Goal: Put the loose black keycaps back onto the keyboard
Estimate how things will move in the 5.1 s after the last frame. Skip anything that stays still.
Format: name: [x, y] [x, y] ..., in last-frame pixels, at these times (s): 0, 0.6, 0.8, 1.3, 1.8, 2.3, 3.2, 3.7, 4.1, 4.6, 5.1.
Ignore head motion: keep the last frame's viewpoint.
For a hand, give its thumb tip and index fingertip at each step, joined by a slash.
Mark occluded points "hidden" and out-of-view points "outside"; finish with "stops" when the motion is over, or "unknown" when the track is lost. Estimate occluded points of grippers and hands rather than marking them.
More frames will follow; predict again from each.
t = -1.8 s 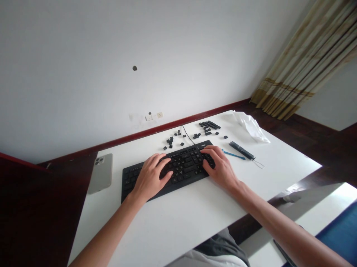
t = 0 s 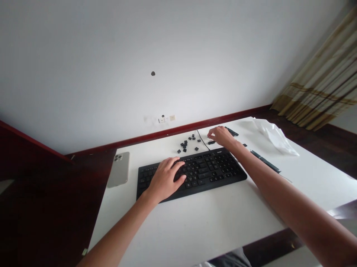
black keycap: [209, 136] [216, 172] [214, 173] [213, 172] [213, 172] [213, 172] hidden hidden hidden hidden hidden
black keycap: [210, 143] [210, 143] [210, 143] [210, 143] [210, 143] [210, 143] [210, 143] [209, 143] [210, 139] [219, 177] [213, 178]
right hand: [210, 136]/[208, 137] [220, 176]/[216, 174] [218, 175]/[213, 173] [218, 177]/[210, 176] [217, 183]/[208, 177] [219, 182]/[213, 175] [214, 138]/[207, 135] [212, 143]/[206, 140] [212, 139]/[209, 138] [223, 180]/[218, 179] [216, 181]/[211, 178]

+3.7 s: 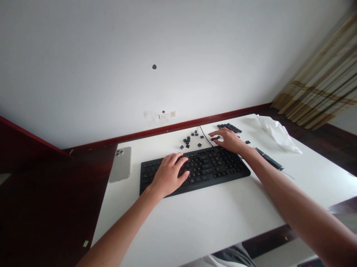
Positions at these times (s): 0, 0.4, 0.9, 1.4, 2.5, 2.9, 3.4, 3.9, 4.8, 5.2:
black keycap: [213, 139] [214, 135] [223, 174] [216, 174] [214, 175] [213, 176] [214, 174] [215, 175] hidden hidden
right hand: [215, 139]/[209, 135] [217, 134]/[213, 134] [228, 176]/[222, 175] [221, 177]/[216, 173] [219, 175]/[214, 177] [217, 176]/[212, 179] [220, 178]/[214, 177] [222, 184]/[214, 178] [222, 140]/[215, 131] [215, 139]/[210, 139]

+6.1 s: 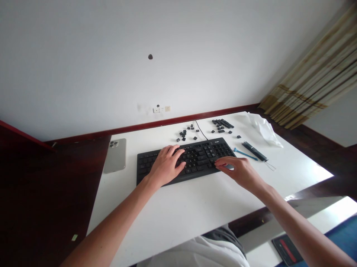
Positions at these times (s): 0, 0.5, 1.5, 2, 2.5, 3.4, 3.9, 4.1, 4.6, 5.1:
black keycap: [213, 132] [213, 132] [213, 132] [213, 132] [211, 131] [220, 164] stops
right hand: [218, 165]/[215, 166] [218, 166]/[213, 166] [217, 174]/[211, 166] [220, 155]/[214, 155] [213, 131]/[209, 131] [222, 164]/[217, 164] [222, 164]/[217, 164] [222, 164]/[216, 166] [223, 168]/[216, 165] [224, 165]/[217, 164]

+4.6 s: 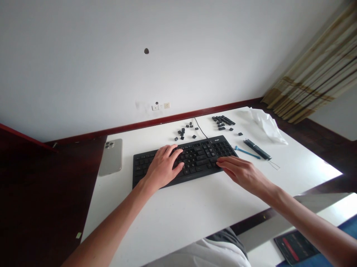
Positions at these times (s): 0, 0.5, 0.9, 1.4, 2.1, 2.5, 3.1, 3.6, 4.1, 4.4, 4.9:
right hand: [224, 168]/[216, 165] [224, 165]/[217, 165] [223, 170]/[215, 165] [223, 164]/[219, 162] [225, 164]/[219, 165] [225, 164]/[218, 166] [225, 169]/[217, 166] [223, 166]/[219, 165] [221, 167]/[219, 167] [221, 166]/[219, 165] [205, 129]/[202, 130]

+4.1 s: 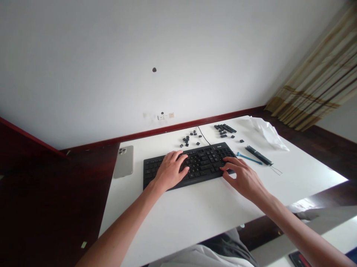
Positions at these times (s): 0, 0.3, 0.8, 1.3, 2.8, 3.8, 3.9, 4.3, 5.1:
black keycap: [195, 131] [195, 131] [195, 131] [193, 129] [199, 148] [210, 142] [210, 145] [207, 147] [207, 147]
right hand: [224, 171]/[222, 171] [224, 170]/[222, 170] [208, 136]/[205, 137] [198, 130]/[192, 130] [201, 149]/[198, 149] [213, 142]/[209, 142] [212, 145]/[209, 145] [210, 148]/[207, 148] [210, 148]/[206, 149]

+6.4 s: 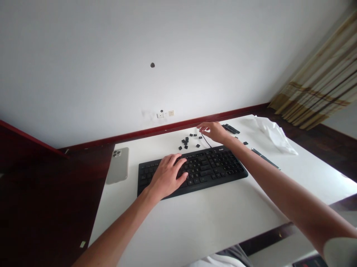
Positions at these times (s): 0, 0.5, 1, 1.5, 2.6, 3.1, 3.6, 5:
black keycap: [195, 135] [194, 133] [213, 144] [211, 147] [212, 149] [211, 149] stops
left hand: [186, 172]/[188, 161] [186, 172]/[188, 161] [186, 172]/[188, 161] [185, 171]/[188, 160] [209, 151]/[209, 151] stops
right hand: [202, 132]/[197, 129] [196, 135]/[193, 133] [215, 144]/[213, 143] [213, 148]/[210, 147] [217, 149]/[214, 148] [218, 150]/[214, 150] [215, 151]/[211, 152] [213, 151]/[212, 152]

